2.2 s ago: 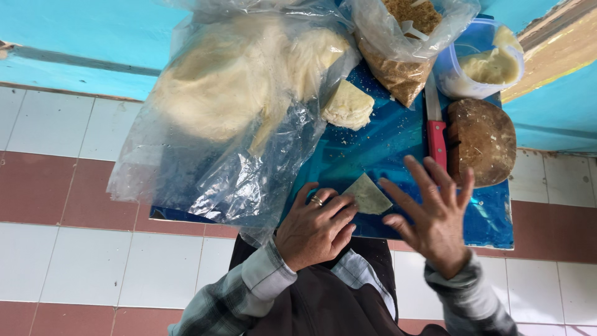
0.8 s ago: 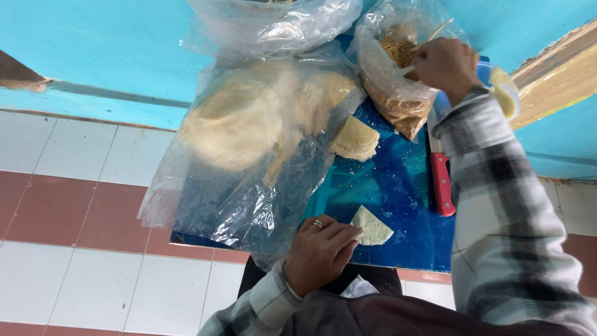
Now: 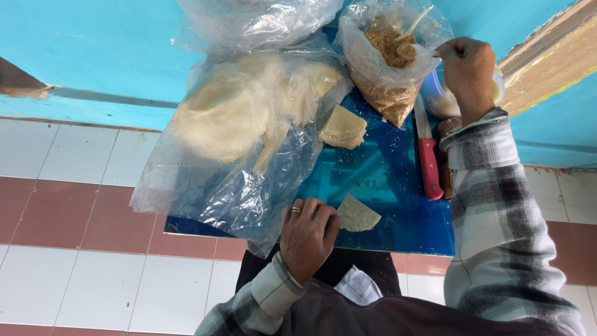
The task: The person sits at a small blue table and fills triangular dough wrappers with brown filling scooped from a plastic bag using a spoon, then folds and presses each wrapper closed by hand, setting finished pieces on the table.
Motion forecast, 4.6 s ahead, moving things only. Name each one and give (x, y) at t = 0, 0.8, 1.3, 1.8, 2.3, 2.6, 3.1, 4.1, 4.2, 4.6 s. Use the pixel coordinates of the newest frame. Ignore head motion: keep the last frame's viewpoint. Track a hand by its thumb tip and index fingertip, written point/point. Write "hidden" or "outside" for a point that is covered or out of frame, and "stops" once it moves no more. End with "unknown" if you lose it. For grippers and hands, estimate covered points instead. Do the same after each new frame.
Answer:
triangular dough wrapper: (357, 215) (357, 213) (354, 212) (355, 214) (356, 215) (355, 214) (354, 214) (351, 205) stops
small white plastic spoon: (425, 53) (379, 203) (374, 219) (376, 202) (397, 61) hidden hidden hidden hidden hidden
left hand: (341, 219)/(333, 217) (338, 224)/(328, 216) (334, 220)/(327, 215) (337, 225)/(328, 212) (337, 225)/(330, 220) (337, 223)/(329, 217) (340, 221)/(333, 216) (344, 220)/(344, 217) (346, 219)/(344, 215) (346, 207)/(341, 204)
right hand: (444, 49)/(442, 50) (400, 197)/(396, 195) (390, 212)/(388, 207) (403, 198)/(397, 195) (411, 54)/(409, 49) (387, 187)/(392, 184) (374, 219)/(380, 215) (357, 226)/(356, 215) (355, 222)/(356, 212) (357, 217)/(353, 207)

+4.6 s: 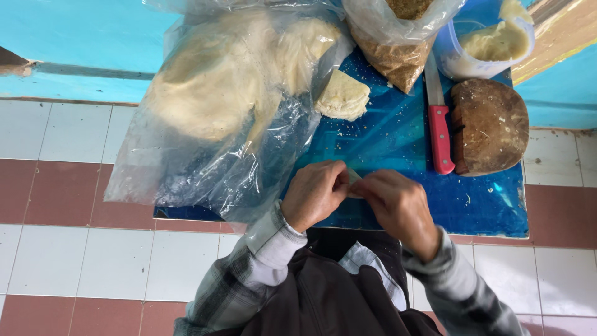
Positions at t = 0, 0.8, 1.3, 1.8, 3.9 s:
left hand: (347, 184)/(342, 181) (347, 182)/(341, 182) (349, 195)/(346, 188) (346, 181)/(344, 177) (210, 204)/(209, 181)
right hand: (359, 194)/(355, 184) (360, 190)/(356, 181) (355, 183)/(360, 174) (358, 185)/(359, 178) outside

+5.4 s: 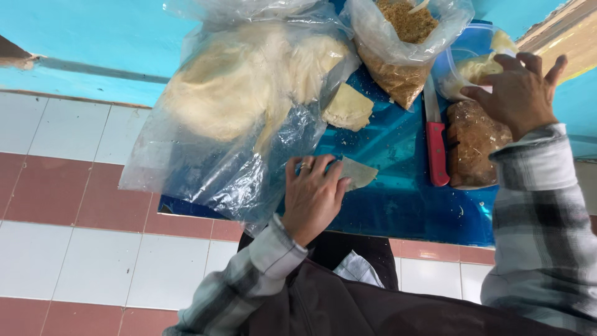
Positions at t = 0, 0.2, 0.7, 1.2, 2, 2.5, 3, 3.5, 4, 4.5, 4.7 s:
triangular dough wrapper: (357, 174) (359, 173) (357, 188) stops
plastic bag of brown filling: (405, 47) (405, 47) (405, 47) (405, 47) (405, 47) (405, 47) (405, 47) (405, 47) (405, 47) (396, 39) (401, 40)
left hand: (349, 181)/(341, 166) (356, 200)/(354, 181) (341, 211)/(347, 201) (342, 213)/(344, 203) (345, 213)/(344, 206) (346, 217)/(346, 204) (344, 219)/(344, 206) stops
right hand: (462, 91)/(476, 84) (465, 91)/(479, 89) (471, 100)/(485, 85) (373, 194)/(353, 172) (382, 173)/(364, 175) (392, 197)/(367, 185) (439, 140)/(427, 129) (456, 0)/outside (420, 4)/(416, 4) (420, 49)/(430, 45) (423, 42)/(436, 47)

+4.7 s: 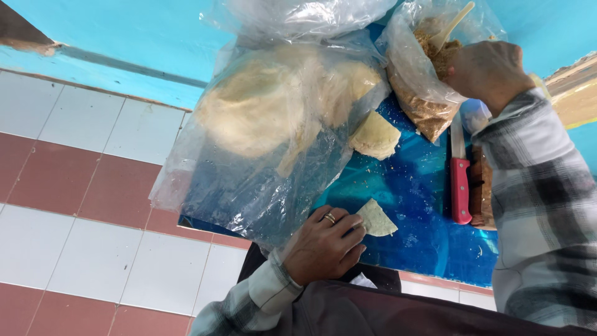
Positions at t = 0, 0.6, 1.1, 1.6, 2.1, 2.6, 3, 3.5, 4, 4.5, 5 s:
small white plastic spoon: hidden (423, 56) (427, 59) (430, 61) (439, 68) (464, 57) (472, 62) (439, 144) (389, 211) (399, 223) (427, 212)
plastic bag of brown filling: (431, 71) (447, 55) (446, 89) stops
left hand: (362, 251)/(362, 234) (363, 250)/(362, 236) (362, 251)/(361, 234) (361, 250)/(360, 234) (359, 248)/(362, 234) (359, 248)/(361, 234) (359, 247)/(361, 234) (359, 244)/(360, 230) (349, 219)/(343, 214) stops
right hand: (450, 73)/(462, 79) (416, 133)/(421, 105) (411, 43)/(409, 37) (417, 35)/(424, 29) (460, 55)/(455, 54) (498, 46)/(492, 44) (510, 54)/(504, 50) (481, 135)/(469, 130) (421, 199)/(412, 194) (430, 227)/(424, 220) (440, 234)/(436, 219)

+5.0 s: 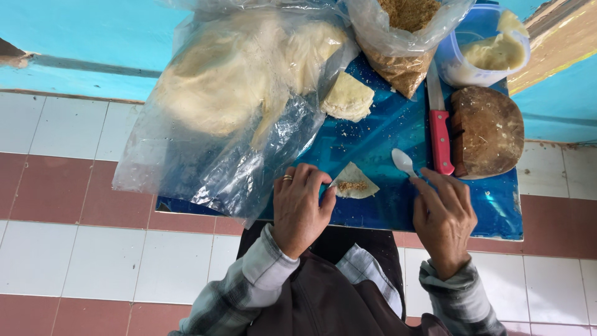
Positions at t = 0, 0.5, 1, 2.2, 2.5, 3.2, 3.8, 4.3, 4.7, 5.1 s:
triangular dough wrapper: (354, 183) (353, 183) (356, 181) (350, 176) (352, 172) (352, 173) (349, 170) (352, 167) (356, 162) (345, 155)
left hand: (332, 189)/(325, 182) (332, 190)/(327, 188) (347, 191)/(343, 183) (345, 180)/(341, 175) (342, 184)/(342, 175) (349, 170)/(343, 171) (339, 175)/(341, 172) (340, 174)/(346, 168) (338, 173)/(348, 163) (338, 163)/(341, 151)
right hand: (425, 190)/(419, 175) (370, 191)/(379, 189) (365, 195)/(377, 182) (353, 182)/(357, 166) (356, 186)/(353, 177) (354, 185)/(357, 174) (354, 180)/(357, 170) (357, 175)/(358, 163) (364, 168)/(360, 155) (353, 162)/(349, 149)

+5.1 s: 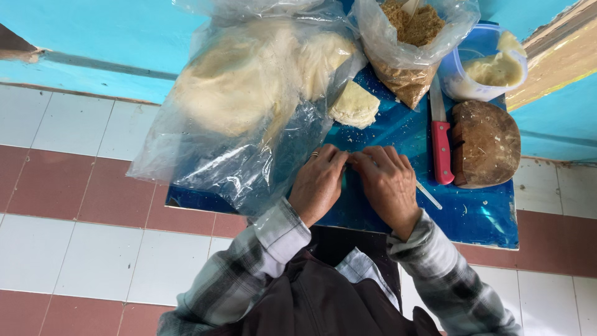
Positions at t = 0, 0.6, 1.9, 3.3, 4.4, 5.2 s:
triangular dough wrapper: (349, 161) (355, 189) hidden hidden hidden hidden
triangular dough wrapper: hidden hidden hidden (358, 101) (403, 88) (369, 196)
left hand: (342, 168)/(346, 156) (350, 197)/(349, 182) (228, 162)/(230, 147) (331, 134)/(339, 115) (335, 132)/(344, 109) (344, 216)/(352, 204)
right hand: (357, 167)/(354, 155) (361, 195)/(361, 176) unknown

